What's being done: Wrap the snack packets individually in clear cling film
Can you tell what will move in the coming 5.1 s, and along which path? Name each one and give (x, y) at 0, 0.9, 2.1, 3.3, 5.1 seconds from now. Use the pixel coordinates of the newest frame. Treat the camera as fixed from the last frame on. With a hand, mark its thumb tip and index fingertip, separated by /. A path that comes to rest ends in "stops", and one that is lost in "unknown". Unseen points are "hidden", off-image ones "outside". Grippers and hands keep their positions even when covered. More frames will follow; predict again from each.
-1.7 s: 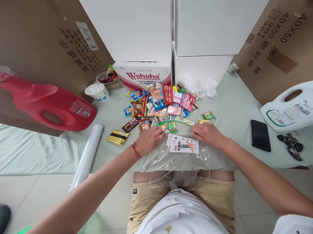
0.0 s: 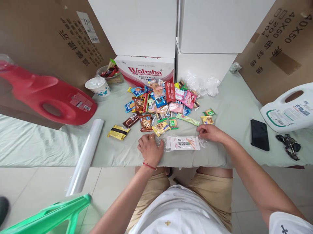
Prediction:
white snack packet: (183, 143) (187, 141) (176, 139) (182, 146) (183, 139)
clear cling film sheet: (182, 144) (187, 142) (176, 139) (181, 146) (183, 140)
left hand: (160, 139)/(156, 136) (179, 141)/(182, 136) (180, 142)/(182, 138) (185, 154)/(183, 137) (179, 137)/(181, 140)
right hand: (198, 135)/(197, 132) (192, 138)/(189, 133) (186, 136)/(184, 138) (183, 150)/(179, 135) (184, 144)/(182, 142)

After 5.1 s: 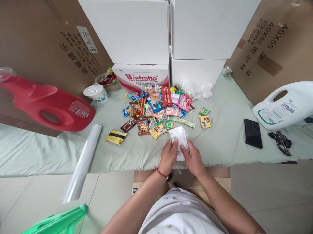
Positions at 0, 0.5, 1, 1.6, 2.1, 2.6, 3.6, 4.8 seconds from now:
white snack packet: (179, 140) (226, 144) (227, 81) stops
clear cling film sheet: (179, 141) (225, 143) hidden hidden hidden hidden hidden hidden
crumpled clear cling film sheet: hidden hidden (206, 89) (192, 127) (187, 145) (178, 148) (176, 149) (178, 146)
left hand: (175, 138)/(178, 142) (172, 155)/(172, 153) (153, 159)/(145, 171) (171, 142)/(181, 149) (182, 142)/(180, 145) (171, 141)/(173, 147) (149, 140)/(150, 147) (156, 132)/(157, 139)
right hand: (180, 146)/(178, 144) (225, 136)/(227, 140) (208, 97)/(207, 95) (196, 129)/(193, 128) (185, 150)/(188, 143) (180, 144)/(179, 146) (200, 141)/(202, 141) (199, 158)/(192, 156)

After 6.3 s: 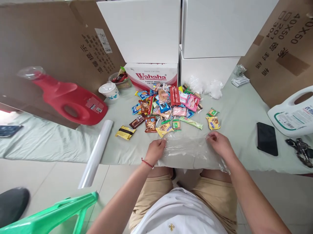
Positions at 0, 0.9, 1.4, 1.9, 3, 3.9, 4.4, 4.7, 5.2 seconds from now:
crumpled clear cling film sheet: (188, 151) (194, 150) (190, 156) (187, 149) (187, 149) (184, 157) (182, 156) (182, 157) (180, 149)
long light green snack packet: (192, 122) (192, 122) (185, 121) (175, 89) (177, 147) (184, 147) (183, 148) (184, 148) (179, 146)
red snack packet: (175, 96) (175, 96) (175, 96) (174, 97) (174, 154) (183, 152) (183, 154) (184, 154) (180, 152)
left hand: (166, 138)/(162, 148) (179, 152)/(182, 147) (177, 157)/(177, 142) (172, 156)/(174, 142) (174, 158)/(169, 137) (172, 140)/(172, 123) (165, 176)/(172, 160) (166, 171)/(174, 158) (164, 147)/(164, 154)
right hand: (208, 136)/(209, 137) (180, 175)/(174, 169) (187, 124)/(190, 120) (173, 94)/(181, 93) (179, 153)/(180, 145) (181, 135)/(181, 136) (191, 178)/(184, 164) (194, 168)/(187, 167) (185, 143)/(185, 139)

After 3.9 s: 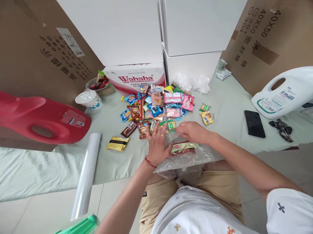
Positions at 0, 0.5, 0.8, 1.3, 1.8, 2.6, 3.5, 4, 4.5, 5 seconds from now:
crumpled clear cling film sheet: (186, 156) (183, 155) (183, 157) (180, 149) (182, 149) (184, 145) (187, 154) (187, 149) (187, 151) (185, 147)
long light green snack packet: (184, 146) (183, 148) (184, 148) (179, 146) (182, 146) (184, 142) (188, 145) (186, 140) (187, 141) (186, 145)
red snack packet: (184, 151) (184, 153) (185, 153) (181, 152) (184, 152) (186, 149) (191, 154) (190, 152) (189, 156) (187, 149)
left hand: (171, 142)/(168, 125) (170, 179)/(174, 162) (170, 174)/(175, 160) (163, 151)/(165, 157) (163, 152)/(160, 150) (177, 150)/(181, 145) (189, 146)/(187, 144) (187, 142)/(184, 140) (188, 137)/(183, 126) (183, 138)/(188, 139)
right hand: (179, 135)/(179, 136) (195, 175)/(187, 163) (198, 164)/(190, 165) (185, 143)/(183, 138) (196, 133)/(192, 133) (193, 136)/(190, 126) (193, 135)/(195, 136) (200, 136)/(197, 133) (188, 176)/(190, 156) (183, 158)/(185, 163)

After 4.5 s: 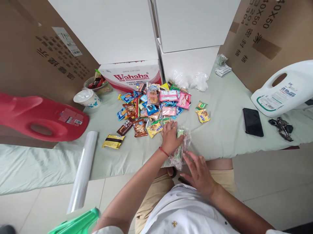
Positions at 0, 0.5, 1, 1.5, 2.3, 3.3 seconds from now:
long light green snack packet: (180, 140) (180, 143) (178, 147) (177, 148) (179, 149) (178, 146)
red snack packet: (182, 155) (180, 147) (182, 151) (182, 155) (183, 155) (182, 151)
left hand: (183, 135)/(178, 124) (177, 136)/(182, 137) (182, 152)/(183, 143) (178, 144)/(178, 143) (178, 143)/(178, 140) (170, 136)/(175, 142)
right hand: (180, 174)/(182, 155) (175, 156)/(178, 161) (181, 146)/(185, 146) (183, 144)/(178, 144) (182, 140)/(179, 141) (185, 136)/(183, 142)

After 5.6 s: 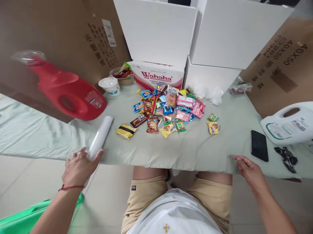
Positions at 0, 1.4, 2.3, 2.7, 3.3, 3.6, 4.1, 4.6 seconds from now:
roll of cling film: (96, 146) (165, 165) (165, 158) (162, 157) (156, 157) (157, 156) (155, 156) (154, 159)
left hand: (99, 151)/(87, 154) (172, 159)/(168, 154) (173, 152)/(167, 149) (175, 150)/(164, 148) (158, 151)/(155, 146) (163, 150)/(155, 139) (158, 148)/(155, 144) (158, 150)/(149, 139)
right hand: (234, 157)/(231, 158) (172, 140)/(171, 147) (196, 128)/(198, 137) (199, 130)/(197, 138) (200, 136)/(200, 139) (204, 134)/(204, 138) (207, 131)/(206, 135) (211, 136)/(211, 140)

